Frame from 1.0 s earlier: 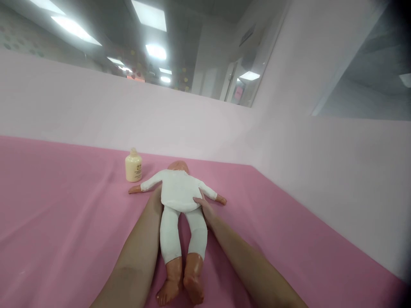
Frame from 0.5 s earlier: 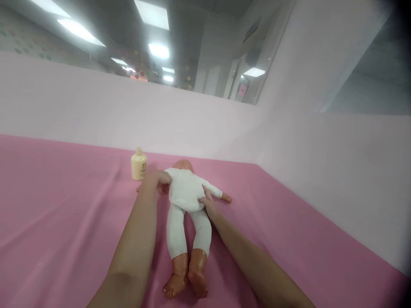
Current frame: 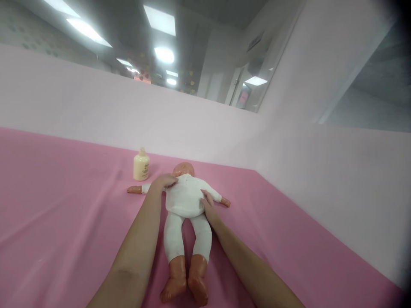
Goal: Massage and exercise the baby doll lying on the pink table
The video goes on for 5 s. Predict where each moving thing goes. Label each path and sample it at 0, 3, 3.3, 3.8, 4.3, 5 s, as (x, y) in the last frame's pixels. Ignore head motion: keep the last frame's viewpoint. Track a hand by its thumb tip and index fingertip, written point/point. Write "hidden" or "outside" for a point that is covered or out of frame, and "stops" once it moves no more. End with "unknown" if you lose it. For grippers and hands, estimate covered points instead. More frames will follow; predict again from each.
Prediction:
left hand: (180, 180)/(177, 181) (192, 184)/(187, 175) (188, 188)/(184, 179) (184, 197)/(179, 188) (184, 207)/(185, 193) (187, 191)/(183, 189)
right hand: (202, 199)/(201, 190) (189, 185)/(187, 181) (188, 190)/(189, 179) (186, 197)/(190, 187) (187, 204)/(186, 192) (185, 190)/(186, 190)

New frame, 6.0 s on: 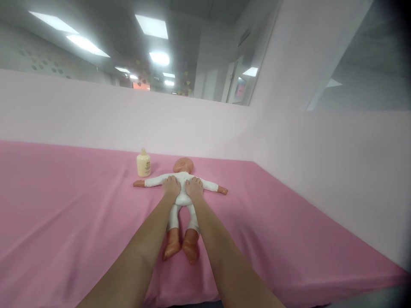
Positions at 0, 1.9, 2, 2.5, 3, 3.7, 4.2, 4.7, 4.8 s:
left hand: (176, 180)/(175, 180) (179, 176)/(177, 178) (178, 177)/(174, 177) (177, 181)/(174, 178) (180, 195)/(182, 187) (182, 187)/(180, 195) (182, 186)/(181, 191) (181, 192)/(181, 193) (181, 193)/(180, 194)
right hand: (188, 180)/(193, 180) (189, 176)/(188, 178) (191, 177)/(193, 177) (188, 181)/(193, 177) (182, 195)/(183, 185) (179, 195)/(182, 184) (179, 192)/(179, 179) (185, 192)/(185, 192) (184, 193)/(185, 193)

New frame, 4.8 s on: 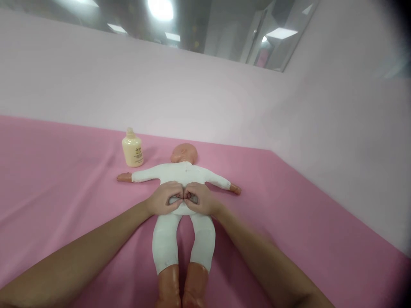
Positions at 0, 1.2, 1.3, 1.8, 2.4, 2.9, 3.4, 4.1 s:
left hand: (182, 200)/(179, 200) (181, 197)/(180, 198) (180, 197)/(179, 198) (179, 195)/(180, 196) (179, 193)/(181, 193) (181, 187)/(183, 184) stops
right hand: (187, 199)/(188, 200) (187, 198)/(187, 197) (188, 200)/(187, 198) (188, 196)/(188, 194) (188, 194)/(186, 190) (189, 188)/(186, 186) (189, 184)/(186, 185) (188, 181)/(186, 184)

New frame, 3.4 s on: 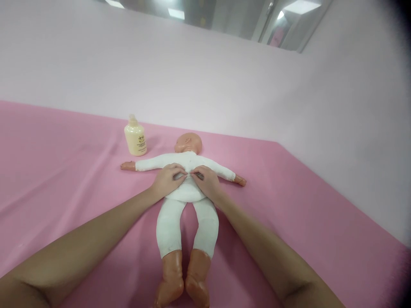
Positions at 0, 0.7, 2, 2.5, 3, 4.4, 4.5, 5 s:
left hand: (185, 175)/(187, 175) (185, 174)/(187, 173) (185, 185)/(186, 188) (181, 178)/(183, 180) (178, 172)/(182, 169) (185, 190)/(183, 192) (185, 186)/(182, 190) (181, 173)/(181, 173)
right hand: (193, 174)/(190, 174) (192, 171)/(190, 173) (194, 185)/(194, 187) (198, 177)/(195, 176) (199, 172)/(195, 165) (192, 188)/(197, 189) (192, 186)/(196, 188) (196, 171)/(202, 178)

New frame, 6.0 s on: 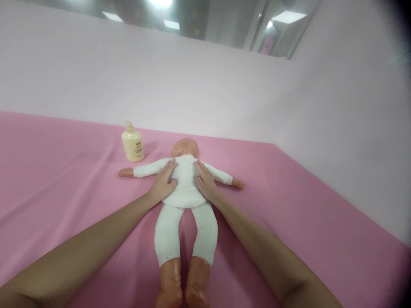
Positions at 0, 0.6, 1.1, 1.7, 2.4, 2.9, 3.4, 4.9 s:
left hand: (173, 180)/(179, 163) (185, 194)/(185, 191) (182, 184)/(183, 184) (184, 179)/(184, 178) (179, 178)/(185, 177) stops
right hand: (198, 177)/(193, 162) (187, 194)/(190, 191) (188, 183)/(191, 185) (191, 178)/(189, 178) (194, 176)/(190, 176) (193, 175)/(189, 173) (195, 175)/(189, 175) (192, 176)/(191, 177)

